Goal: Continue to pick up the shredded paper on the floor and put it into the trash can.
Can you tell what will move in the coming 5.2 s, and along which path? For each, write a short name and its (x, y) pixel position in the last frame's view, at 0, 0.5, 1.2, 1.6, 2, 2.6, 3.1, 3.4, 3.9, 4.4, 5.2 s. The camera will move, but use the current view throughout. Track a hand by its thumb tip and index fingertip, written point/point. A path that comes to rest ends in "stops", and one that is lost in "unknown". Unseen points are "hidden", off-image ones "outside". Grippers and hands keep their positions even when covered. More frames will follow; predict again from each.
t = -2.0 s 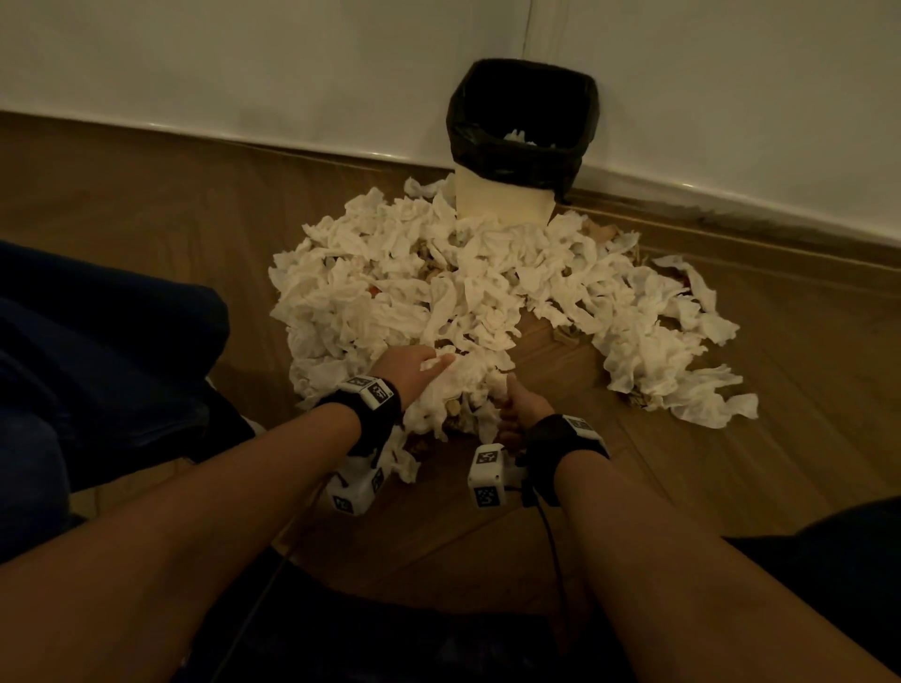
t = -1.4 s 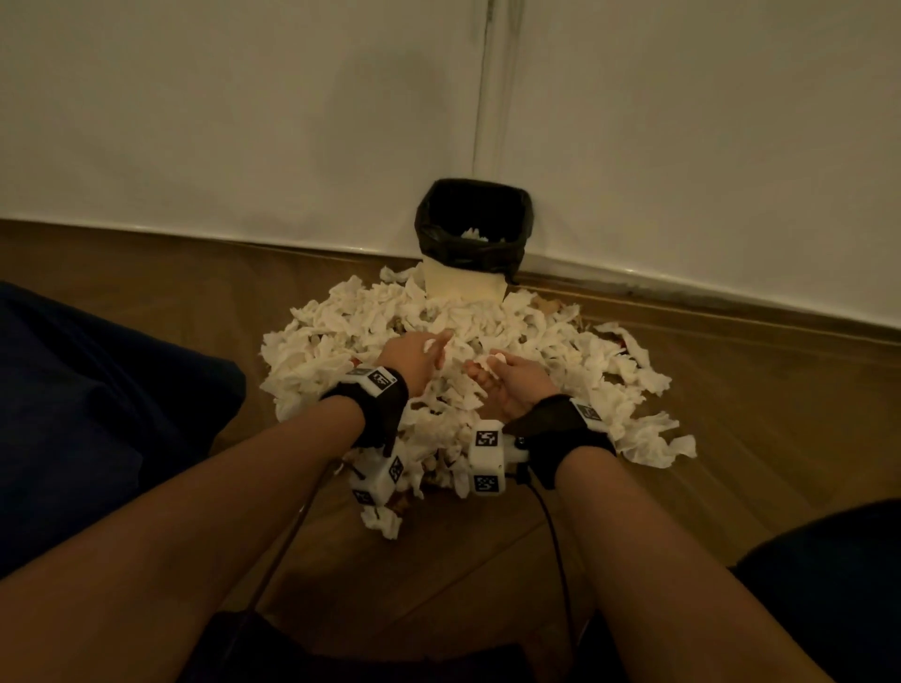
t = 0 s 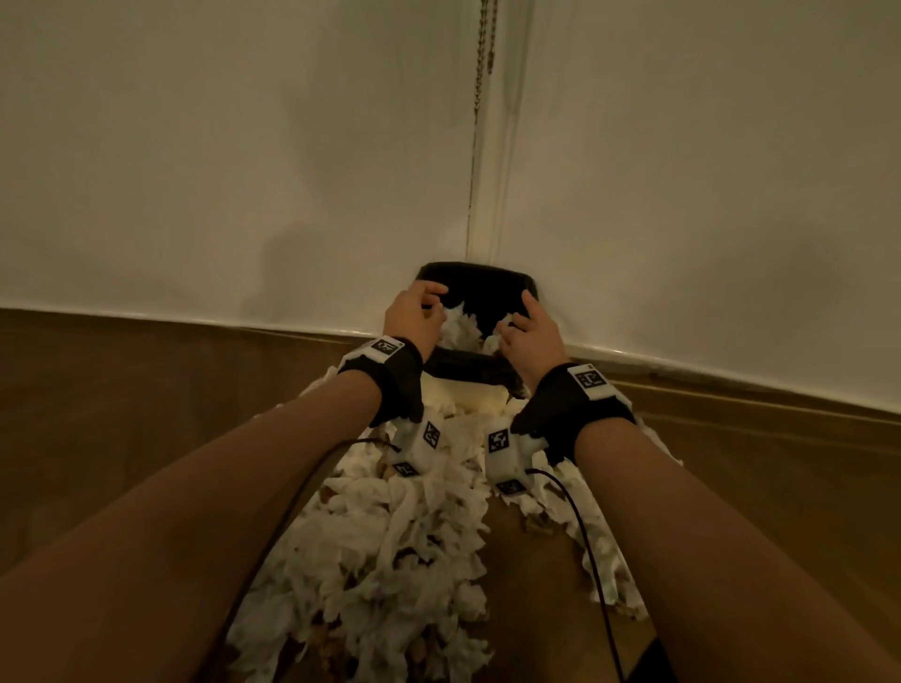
white paper shred: hidden hidden hidden hidden hidden hidden (344, 682) (328, 662) (337, 626) (327, 644) (332, 573)
twisted white paper shred: hidden hidden hidden hidden hidden hidden (403, 625) (439, 592) (471, 606) (471, 616) (450, 564)
left hand: (435, 302)/(444, 293) (415, 436)/(428, 433) (365, 676)/(360, 663) outside/(347, 644) outside/(358, 639) outside/(368, 668) outside (354, 664)/(337, 658) (334, 617)/(347, 580) (321, 621)/(330, 604) (326, 570)/(345, 523)
right hand: (501, 335)/(522, 296) (512, 361)/(503, 355) (405, 605)/(398, 590) (380, 647)/(378, 610) (375, 646)/(379, 614) outside/(359, 645) (405, 622)/(404, 608) (433, 598)/(427, 581) (475, 560)/(463, 558) (475, 553)/(455, 598) (452, 568)/(448, 517)

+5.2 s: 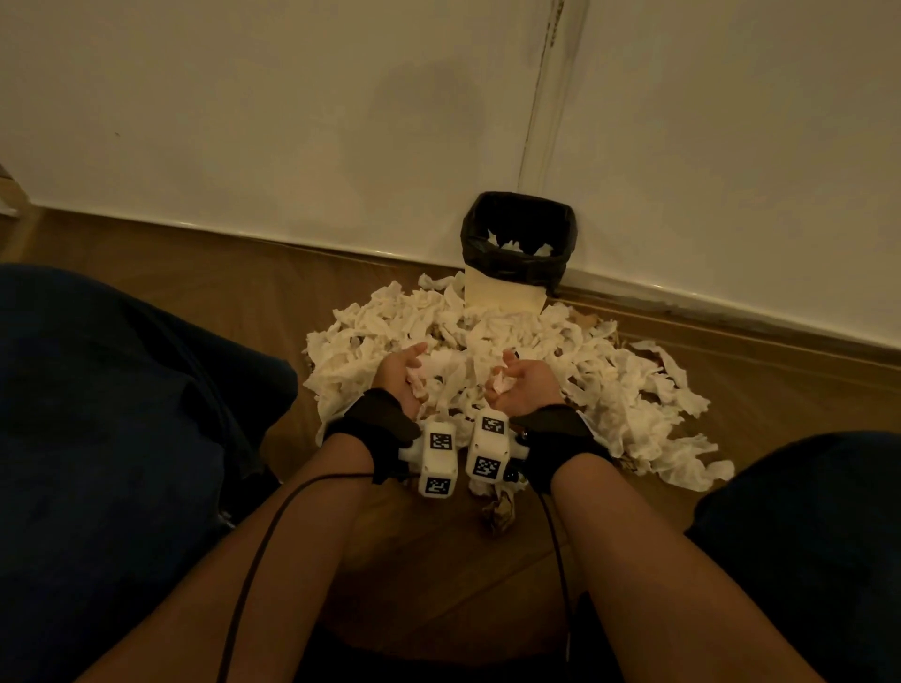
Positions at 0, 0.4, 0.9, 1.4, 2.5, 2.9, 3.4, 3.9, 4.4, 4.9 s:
white paper shred: (418, 377) (440, 308) (508, 211) (505, 211) hidden hidden hidden hidden hidden hidden
twisted white paper shred: (503, 380) (502, 304) (573, 233) (556, 236) (543, 243) hidden hidden hidden hidden hidden
crumpled brownish paper scrap: (498, 513) (498, 513) (498, 513) (498, 513) (498, 513) (494, 498) (489, 480) (500, 486) stops
left hand: (417, 368)/(427, 349) (439, 313)/(449, 305) (502, 214)/(505, 211) (495, 213)/(507, 201) (471, 334)/(484, 336) (438, 445)/(440, 441) (420, 470)/(414, 461) (446, 476)/(411, 473) (412, 479)/(396, 470) (399, 471)/(387, 461)
right hand: (504, 383)/(502, 353) (500, 307)/(496, 296) (583, 230)/(576, 228) (566, 234)/(564, 229) (542, 265)/(528, 260) (490, 385)/(483, 392) (480, 492)/(480, 485) (480, 514)/(491, 497) (475, 520)/(491, 501) (477, 504)/(483, 499)

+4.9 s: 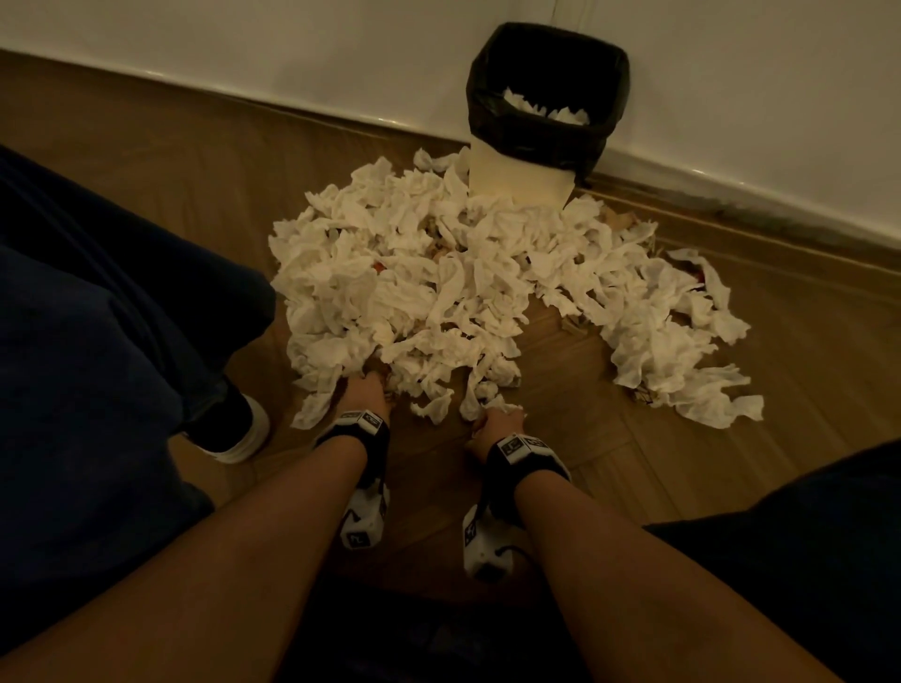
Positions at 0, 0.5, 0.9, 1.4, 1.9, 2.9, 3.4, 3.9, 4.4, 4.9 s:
brown and white paper scrap: (372, 369) (378, 355) (396, 317) (420, 256) (472, 76) (543, 68) (517, 97) stops
crumpled brownish paper scrap: (494, 411) (485, 379) (490, 321) (510, 260) (624, 73) (575, 94) (561, 112) stops
bunch of white paper strips: hidden hidden hidden hidden hidden hidden (493, 396) (491, 397) (489, 397) (512, 393)
left hand: (384, 391)/(372, 378) (408, 369)/(375, 348) (403, 320)/(393, 303) (413, 259)/(413, 268) (463, 86)/(469, 93) (540, 47)/(489, 7) (498, 104)/(514, 88) (469, 312)/(477, 316) (441, 347)/(454, 352) (458, 355)/(470, 362)
right hand: (469, 431)/(476, 425) (474, 383)/(468, 380) (503, 324)/(494, 305) (531, 235)/(508, 223) (624, 47)/(615, 41) (628, 64)/(634, 63) (625, 80)/(612, 83) (529, 301)/(523, 303) (476, 389)/(508, 347) (519, 387)/(520, 381)

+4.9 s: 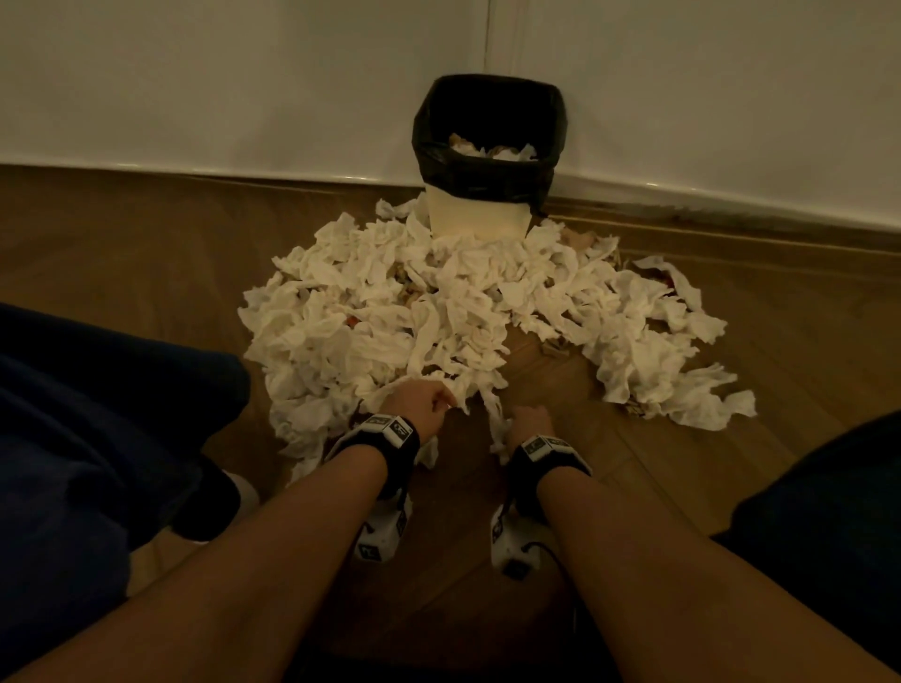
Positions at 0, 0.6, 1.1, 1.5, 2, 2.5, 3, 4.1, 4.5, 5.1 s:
bunch of white paper strips: (500, 431) (550, 428) (543, 414) (561, 418) (555, 423) (580, 383) (615, 334) (572, 386) (567, 351) (577, 286)
torn white paper piece: hidden hidden hidden hidden hidden hidden hidden (491, 384) (492, 301) (459, 242)
left hand: (442, 399)/(455, 404) (516, 427)/(554, 386) (511, 396)/(507, 404) (479, 398)/(491, 380) (487, 387)/(488, 385) (490, 331)/(481, 320) (458, 312)/(469, 301) (497, 394)/(494, 386) (481, 305)/(490, 291) (445, 240)/(463, 240)
right hand: (508, 422)/(510, 414) (546, 424)/(552, 429) (547, 409)/(547, 412) (574, 400)/(571, 419) (560, 428)/(561, 409) (586, 369)/(583, 358) (608, 315)/(618, 287) (580, 367)/(556, 368) (559, 354)/(568, 318) (560, 287)/(561, 265)

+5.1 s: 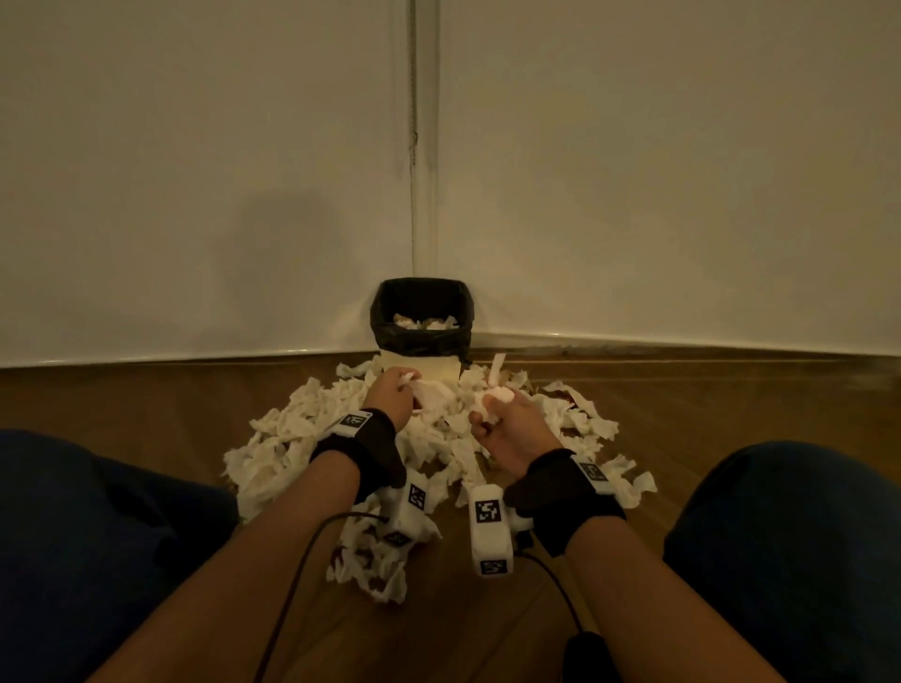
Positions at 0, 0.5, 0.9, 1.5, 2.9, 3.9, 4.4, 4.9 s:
bunch of white paper strips: (493, 397) (471, 338) (460, 299) (447, 294) (440, 319) hidden hidden hidden
torn white paper piece: (414, 383) (401, 347) (415, 301) (400, 298) (416, 316) stops
small white paper piece: hidden hidden hidden hidden hidden (374, 513) (351, 505) (369, 487)
small crumpled white paper: hidden hidden hidden hidden hidden (415, 512) (434, 514) (434, 504)
left hand: (405, 382)/(417, 382) (394, 362)/(390, 326) (404, 303)/(423, 300) (395, 295)/(392, 290) (363, 486)/(373, 486) (372, 521)/(377, 513) (345, 497)/(354, 496) (369, 455)/(351, 478)
right hand: (484, 401)/(482, 387) (478, 327)/(462, 311) (457, 296)/(464, 282) (449, 293)/(453, 286) (424, 473)/(422, 481) (405, 519)/(422, 494) (428, 509)/(423, 511) (427, 491)/(428, 498)

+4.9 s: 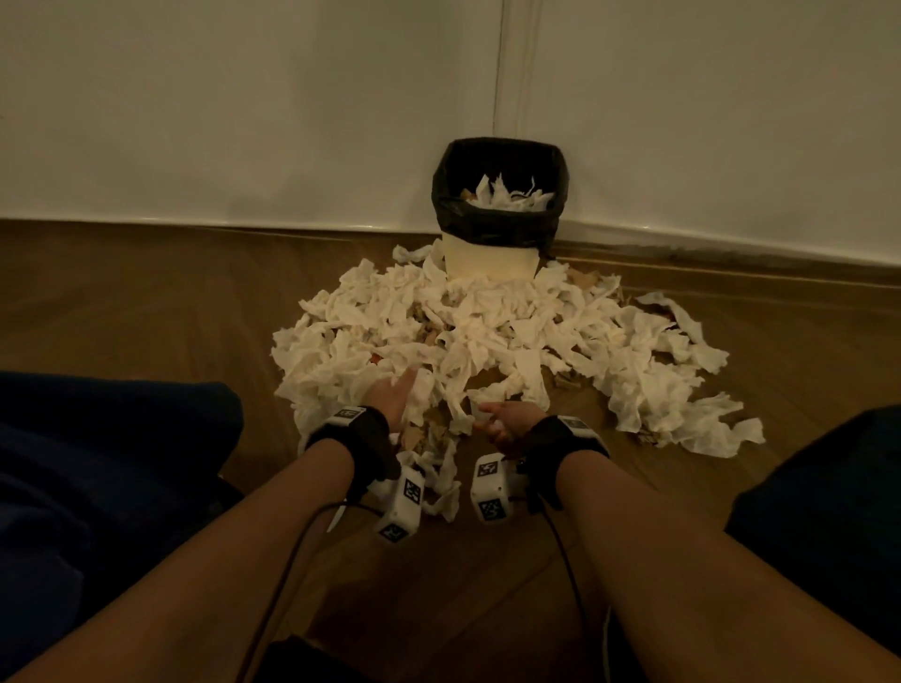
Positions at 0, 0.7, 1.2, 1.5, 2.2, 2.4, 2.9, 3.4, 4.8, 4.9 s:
small white paper piece: (417, 394) (437, 214) (469, 146) (489, 190) hidden hidden hidden hidden hidden hidden
small crumpled white paper: (487, 421) (595, 207) (586, 132) (547, 171) (522, 198) (522, 198) hidden hidden hidden hidden
white paper strip: hidden hidden hidden hidden hidden hidden hidden (416, 425) (418, 393) (419, 391)
white paper scrap: hidden hidden hidden hidden hidden hidden hidden (439, 420) (476, 413) (478, 410)
left hand: (419, 361)/(398, 380) (420, 213)/(434, 200) (455, 145)/(488, 143) (481, 191)/(497, 183) (480, 202)/(492, 183) (470, 229)/(489, 220) (426, 400)/(435, 398) (414, 430)/(421, 424) (404, 419)/(421, 389) (401, 403)/(417, 366)
right hand: (481, 407)/(481, 412) (604, 203)/(580, 188) (586, 125)/(580, 124) (546, 174)/(542, 171) (537, 193)/(546, 176) (547, 205)/(543, 195) (476, 358)/(467, 356) (440, 426)/(437, 424) (478, 404)/(466, 409) (482, 396)/(468, 398)

